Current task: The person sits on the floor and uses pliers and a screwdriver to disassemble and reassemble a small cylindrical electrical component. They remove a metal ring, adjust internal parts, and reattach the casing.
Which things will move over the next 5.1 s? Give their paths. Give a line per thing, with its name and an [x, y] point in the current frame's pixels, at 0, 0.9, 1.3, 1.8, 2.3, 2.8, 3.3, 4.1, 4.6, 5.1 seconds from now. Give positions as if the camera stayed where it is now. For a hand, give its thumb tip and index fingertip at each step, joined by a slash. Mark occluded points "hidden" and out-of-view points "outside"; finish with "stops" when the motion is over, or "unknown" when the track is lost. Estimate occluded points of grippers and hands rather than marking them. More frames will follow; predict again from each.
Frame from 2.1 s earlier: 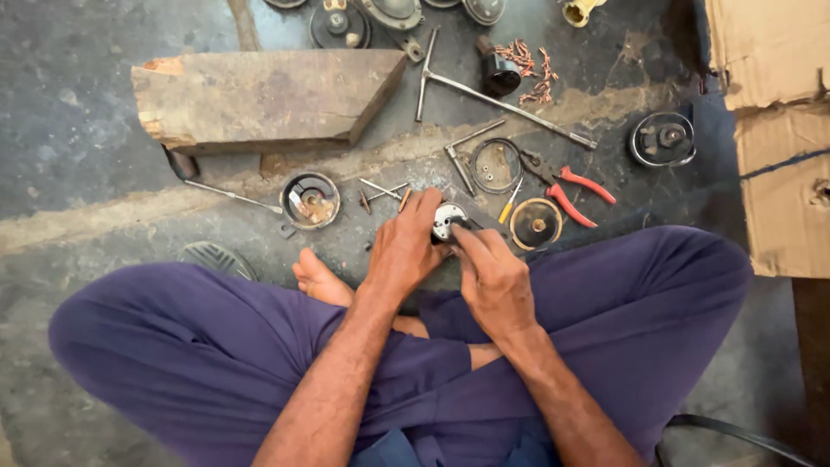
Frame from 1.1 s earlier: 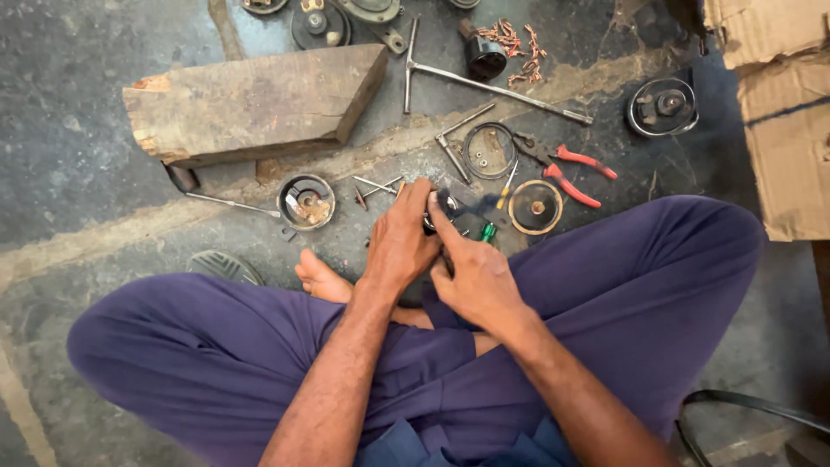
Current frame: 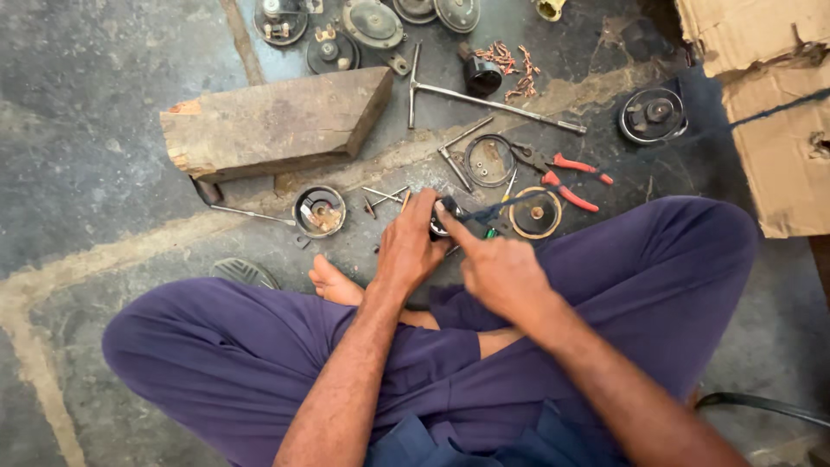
black cylindrical solenoid: [442, 218] [441, 215] [445, 218] [444, 216] [447, 223] [446, 215] [449, 214] [441, 211] [448, 204] [436, 199]
dark rag with long trailing strand: [456, 211] [457, 211] [458, 210] [459, 208] [462, 221] [467, 220] [463, 218] [465, 203] [527, 198] [460, 204]
left hand: [449, 234]/[436, 201] [443, 229]/[436, 198] [446, 227]/[436, 197] [446, 222]/[433, 196] [453, 233]/[441, 203] [446, 230]/[441, 197] [457, 233]/[438, 197] [446, 225]/[435, 192] [431, 194]/[448, 197] [410, 190]/[442, 200]
right hand: [468, 265]/[446, 207] [455, 273]/[449, 209] [439, 277]/[446, 208] [457, 262]/[449, 206] [458, 258]/[453, 225] [457, 244]/[449, 224] [473, 240]/[466, 222] [460, 232]/[456, 212] [539, 208]/[542, 191] [452, 243]/[446, 226]

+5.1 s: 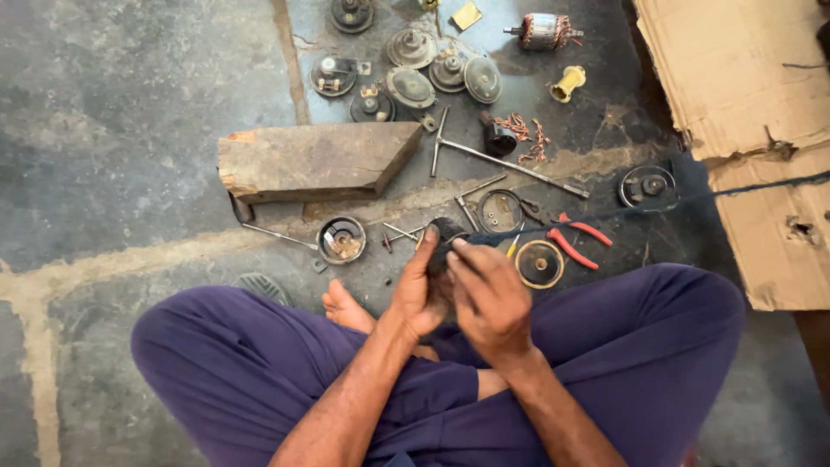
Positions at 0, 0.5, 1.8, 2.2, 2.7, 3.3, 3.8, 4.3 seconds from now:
black cylindrical solenoid: [446, 243] [454, 250] [449, 237] [453, 241] [453, 243] [461, 252] [428, 235] [392, 236]
dark rag with long trailing strand: [469, 243] [473, 255] [471, 252] [497, 258] [517, 264] [472, 275] outside hidden
left hand: [424, 232]/[452, 245] [431, 237]/[460, 246] [435, 230]/[450, 233] [453, 245]/[466, 245] [470, 259]/[443, 216] [465, 273]/[450, 219] [451, 245]/[421, 211] [420, 247]/[390, 217]
right hand: [460, 276]/[457, 259] [471, 281]/[461, 263] [459, 273]/[470, 251] [482, 286]/[478, 269] [521, 284]/[529, 259] [456, 283]/[459, 266] [699, 280]/[704, 270] [466, 295]/[460, 276]

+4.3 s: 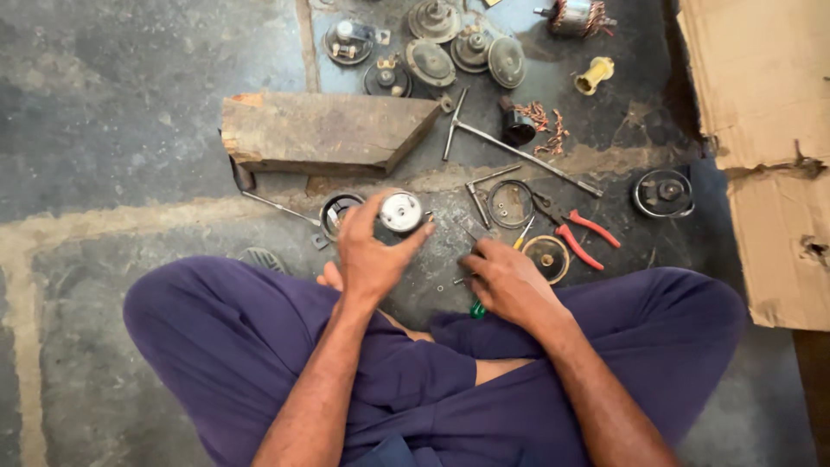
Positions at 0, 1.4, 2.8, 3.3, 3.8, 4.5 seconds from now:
black cylindrical solenoid: [401, 214] [358, 212] [440, 230] [448, 236] [444, 225] [426, 228]
metal rod with copper contact head: hidden [409, 225] [463, 250] [461, 239] [442, 219] hidden
left hand: [430, 227]/[400, 194] [383, 217]/[352, 187] [447, 253]/[446, 205] [457, 255]/[453, 211] [470, 248]/[440, 198] [397, 213]/[437, 223]
right hand: [472, 279]/[467, 260] [443, 250]/[431, 224] [489, 266]/[480, 251] [471, 247]/[488, 236] [523, 219]/[512, 224] [505, 220]/[496, 226]

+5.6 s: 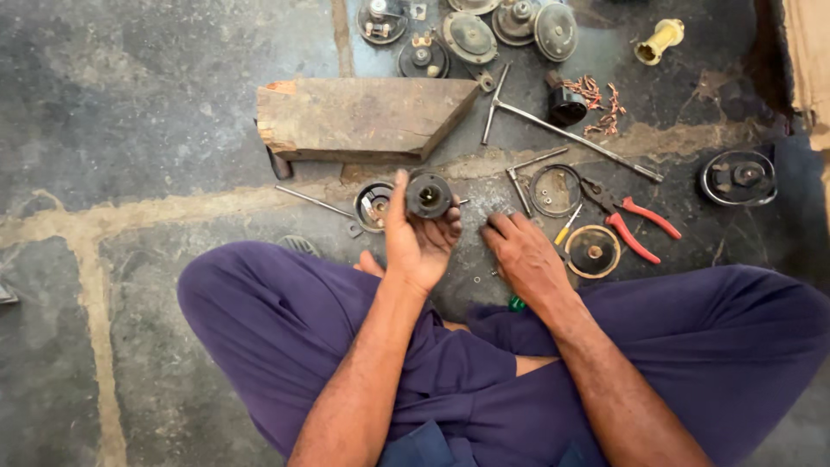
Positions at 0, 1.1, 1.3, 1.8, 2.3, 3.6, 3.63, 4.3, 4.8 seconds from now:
black cylindrical solenoid: [428, 197] [474, 213] [475, 213] [476, 212] [476, 213] [443, 205] [443, 204] [450, 202] [489, 217]
small thin metal spring: [513, 267] [513, 267] [513, 267] [513, 267] [513, 267] [513, 267] [513, 267] [504, 274] [515, 231]
small metal washer: hidden [493, 222] [492, 219] [485, 218] [484, 218] [443, 202] [443, 203] [451, 201] hidden
left hand: [394, 177]/[436, 190] [450, 188]/[476, 205] [453, 189]/[478, 206] [454, 187]/[479, 208] [453, 187]/[482, 208] [419, 186]/[458, 204] [416, 185]/[455, 202] [422, 179]/[456, 199] [473, 191]/[474, 202]
right hand: [502, 253]/[483, 226] [494, 226]/[499, 210] [496, 223]/[502, 208] [488, 225]/[495, 208] [487, 226]/[493, 209] [570, 221]/[580, 192] [575, 226]/[584, 201] [510, 275]/[508, 256] [523, 240]/[527, 224]

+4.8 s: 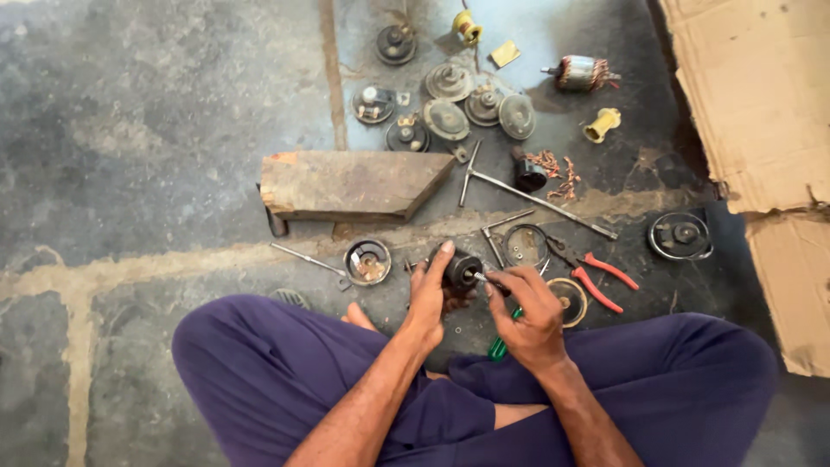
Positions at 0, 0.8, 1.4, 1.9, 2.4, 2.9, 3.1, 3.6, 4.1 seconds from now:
black cylindrical solenoid: [462, 271] [477, 284] [484, 262] [468, 288] [389, 260] [372, 264] [409, 276] [451, 273] [454, 280]
small thin metal spring: [480, 276] [488, 314] [476, 298] [469, 289] [390, 262] [370, 264] [406, 279] [456, 277] hidden
left hand: [447, 248]/[449, 258] [462, 259]/[480, 277] [467, 238]/[484, 250] [446, 262]/[464, 274] [362, 232]/[397, 243] [342, 238]/[374, 246] [383, 246]/[410, 257] [432, 243]/[432, 252] [438, 248]/[449, 266]
right hand: [490, 289]/[492, 274] [491, 312]/[494, 294] [501, 286]/[510, 275] [488, 310]/[500, 293] [496, 300]/[498, 290] [474, 299]/[468, 281] [472, 302]/[471, 293] [462, 286]/[467, 271] [458, 289]/[465, 270]

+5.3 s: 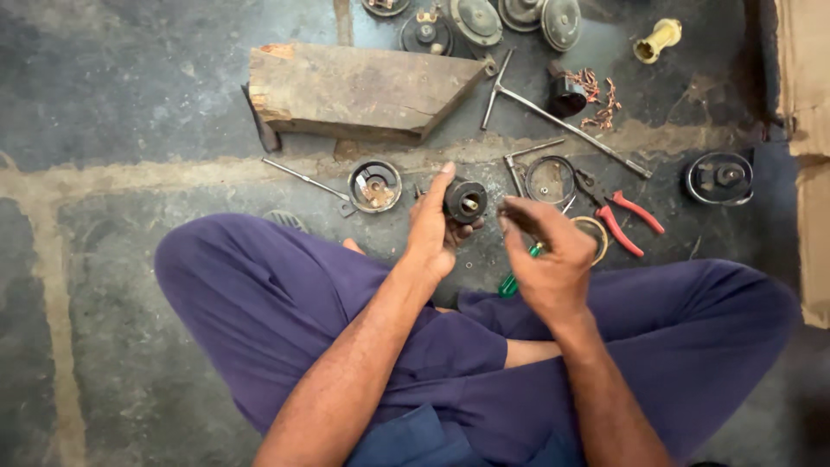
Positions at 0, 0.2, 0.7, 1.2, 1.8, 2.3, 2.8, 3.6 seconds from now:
black cylindrical solenoid: [463, 201] [466, 202] [470, 203] [474, 202] [484, 199] [499, 194] [492, 191] [517, 208]
small metal nut: [471, 204] [475, 209] [478, 211] [487, 215] hidden hidden [508, 205] hidden
left hand: [447, 167]/[461, 184] [449, 169]/[462, 187] [457, 171]/[448, 178] [463, 173]/[453, 184] [496, 183]/[457, 179] [506, 175]/[474, 171] [476, 164]/[471, 171] [548, 226]/[504, 183]
right hand: [507, 219]/[512, 202] [487, 220]/[489, 202] [485, 220]/[487, 203] [491, 220]/[497, 207] [519, 221]/[512, 223] [536, 211]/[526, 234] [500, 222]/[516, 212] [548, 224]/[534, 238]

